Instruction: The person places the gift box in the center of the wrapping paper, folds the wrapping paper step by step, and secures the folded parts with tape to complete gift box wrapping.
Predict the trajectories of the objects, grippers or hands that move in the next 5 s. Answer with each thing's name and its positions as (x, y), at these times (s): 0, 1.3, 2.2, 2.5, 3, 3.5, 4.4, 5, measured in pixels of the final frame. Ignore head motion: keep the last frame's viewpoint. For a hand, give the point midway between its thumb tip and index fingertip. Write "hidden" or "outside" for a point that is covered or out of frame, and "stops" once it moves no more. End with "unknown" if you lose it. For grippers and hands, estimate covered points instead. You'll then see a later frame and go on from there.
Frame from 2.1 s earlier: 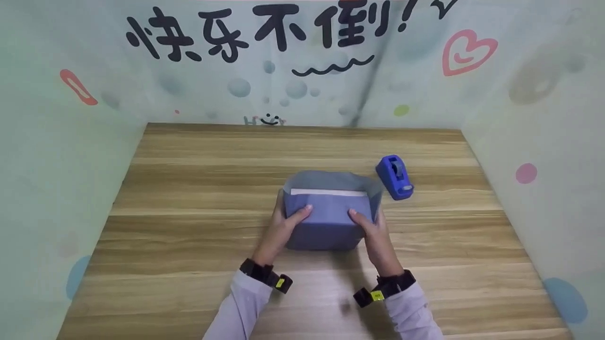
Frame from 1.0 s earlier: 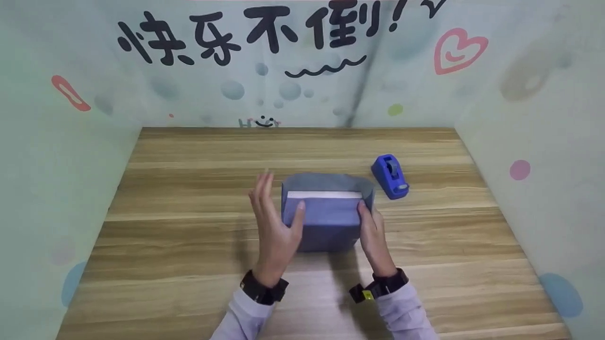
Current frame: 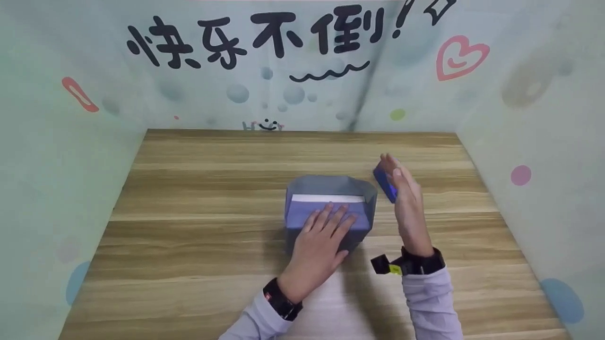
left hand: (349, 227) (360, 233) (361, 233) (361, 236) (356, 231) (346, 219) (292, 206) (304, 200)
right hand: (387, 160) (353, 196) (352, 188) (346, 175) (363, 182) (350, 199) stops

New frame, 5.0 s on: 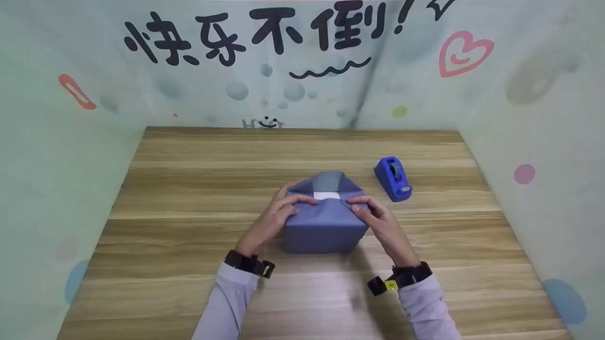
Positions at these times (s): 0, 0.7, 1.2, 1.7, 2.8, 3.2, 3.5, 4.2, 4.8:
left hand: (303, 199) (297, 195) (304, 192) (301, 186) (303, 194) (304, 208) (306, 212) (310, 216) (309, 217)
right hand: (349, 198) (348, 198) (345, 193) (350, 186) (349, 194) (351, 199) (350, 203) (344, 214) (344, 216)

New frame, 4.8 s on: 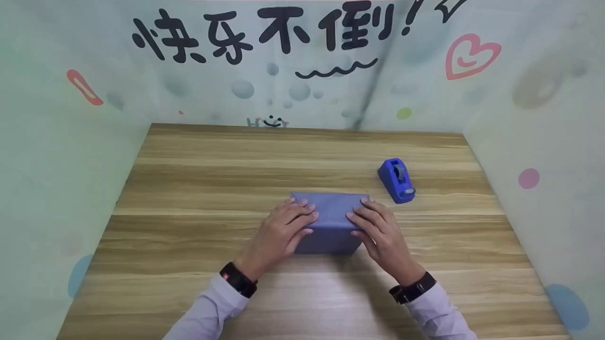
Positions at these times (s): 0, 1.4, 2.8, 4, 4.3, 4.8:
right hand: (349, 216) (407, 181) (406, 184) (416, 183) (415, 188) (412, 188)

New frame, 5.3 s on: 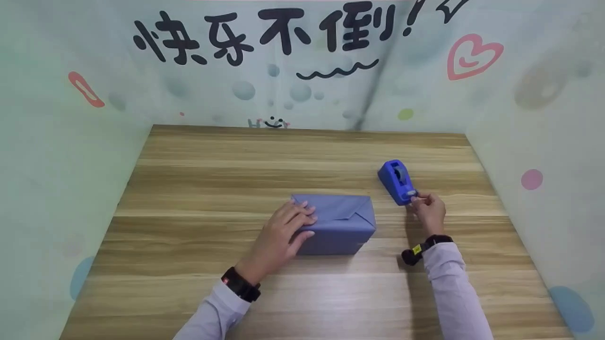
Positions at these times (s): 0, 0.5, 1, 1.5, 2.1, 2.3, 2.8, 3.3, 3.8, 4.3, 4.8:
strip of clear tape: (414, 197) (416, 197) (419, 201) (403, 204) (339, 221) (331, 226) (330, 222) (331, 223) stops
right hand: (413, 191) (416, 190) (419, 195) (405, 193) (346, 214) (337, 217) (336, 217) (336, 216) (335, 218) (336, 218) (341, 211)

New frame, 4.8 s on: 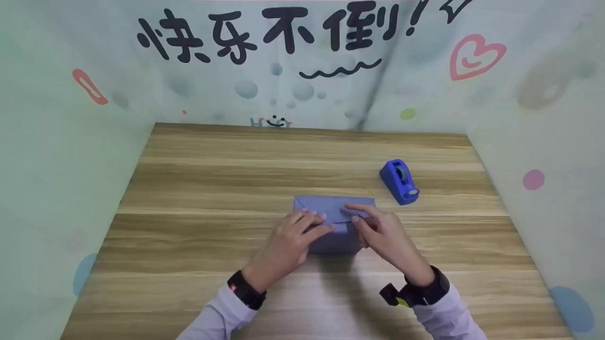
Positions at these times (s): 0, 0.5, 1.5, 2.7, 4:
left hand: (320, 223) (321, 221) (319, 219) (293, 206) (292, 205)
right hand: (344, 210) (333, 216) (340, 221) (341, 207) (351, 221)

